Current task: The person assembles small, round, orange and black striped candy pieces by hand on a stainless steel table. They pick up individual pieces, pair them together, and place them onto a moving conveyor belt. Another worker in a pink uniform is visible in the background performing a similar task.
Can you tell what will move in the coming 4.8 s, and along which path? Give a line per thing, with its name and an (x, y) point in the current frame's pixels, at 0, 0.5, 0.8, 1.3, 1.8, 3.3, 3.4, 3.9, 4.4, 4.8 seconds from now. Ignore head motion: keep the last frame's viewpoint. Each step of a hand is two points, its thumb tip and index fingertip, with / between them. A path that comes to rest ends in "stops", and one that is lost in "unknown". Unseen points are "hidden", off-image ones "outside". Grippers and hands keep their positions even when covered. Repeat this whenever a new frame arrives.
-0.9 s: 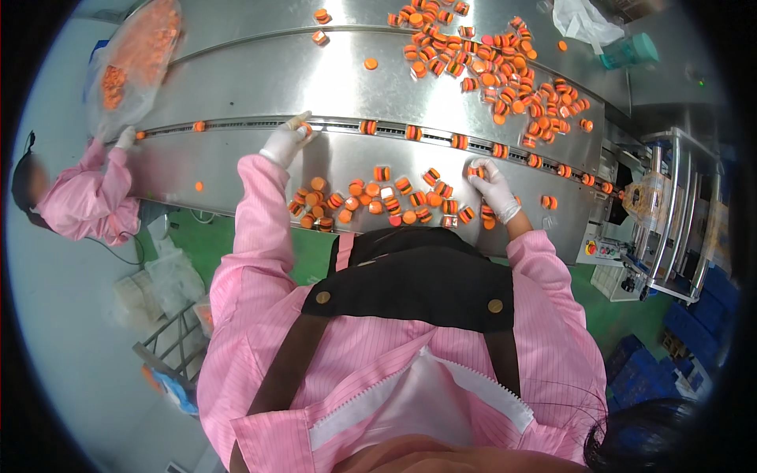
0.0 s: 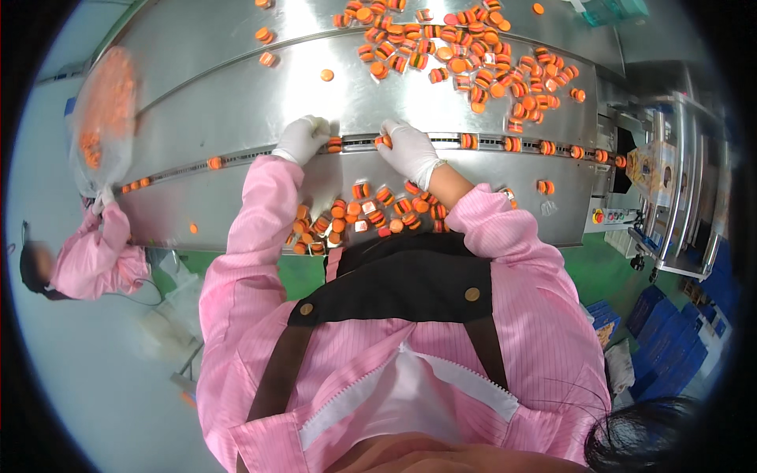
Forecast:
orange striped burger candy: (335, 144) (558, 145) stops
orange striped burger candy: (383, 142) (423, 141) (585, 148) (585, 148) (585, 148) (585, 148) (585, 148) (585, 148) (585, 148) hidden
orange striped burger candy: (378, 71) (368, 52) (338, 78) (406, 139) (605, 157) stops
orange striped burger candy: hidden hidden hidden hidden hidden (398, 70) (381, 94) (422, 143) stops
orange striped burger candy: hidden hidden hidden hidden hidden (474, 91) (472, 101) (459, 137) (470, 143) (470, 143)
orange striped burger candy: hidden hidden hidden hidden hidden (430, 79) (430, 79) (430, 79) (393, 88) (269, 170)
orange striped burger candy: hidden hidden hidden hidden hidden (486, 76) (486, 76) (486, 76) (483, 79) (473, 105)
left hand: (325, 137)/(321, 131) (389, 77)/(383, 66) (331, 83)/(333, 78) (396, 143)/(386, 133) (448, 92)/(444, 81) (383, 81)/(381, 67) (370, 107)/(369, 91) (403, 98)/(411, 79) (400, 93)/(398, 77) (270, 174)/(266, 154)
right hand: (379, 143)/(388, 135) (422, 148)/(423, 137) (381, 147)/(396, 138) (451, 147)/(454, 137) (474, 104)/(479, 98) (458, 100)/(453, 89) (459, 113)/(451, 101) (453, 145)/(457, 135) (484, 96)/(496, 86) (474, 113)/(478, 106)

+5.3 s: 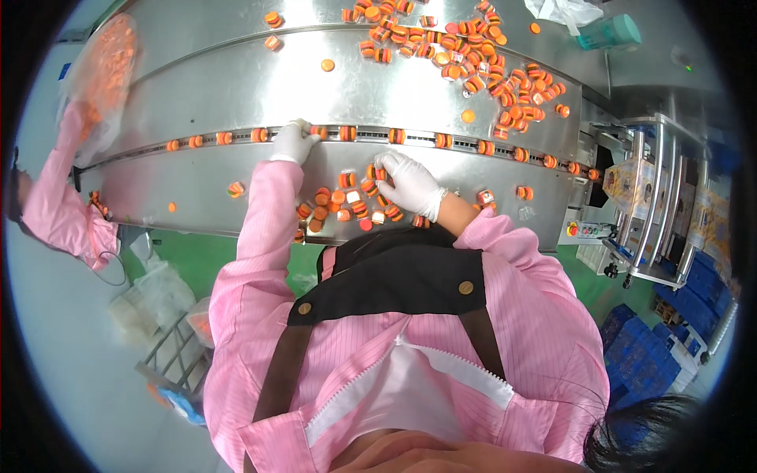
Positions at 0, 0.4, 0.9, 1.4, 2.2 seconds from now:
orange striped burger candy: (317, 131) (335, 134) stops
orange striped burger candy: (380, 173) (360, 167) (293, 179) (233, 138) hidden
orange striped burger candy: hidden hidden (383, 55) (370, 141) (381, 180)
left hand: (316, 140)/(308, 132) (367, 168)/(370, 157) (290, 180)/(293, 168) (230, 136)/(229, 132) (380, 62)/(370, 46)
right hand: (383, 181)/(382, 167) (375, 178)/(370, 166) (385, 64)/(386, 48) (368, 152)/(367, 137) (379, 188)/(378, 174)

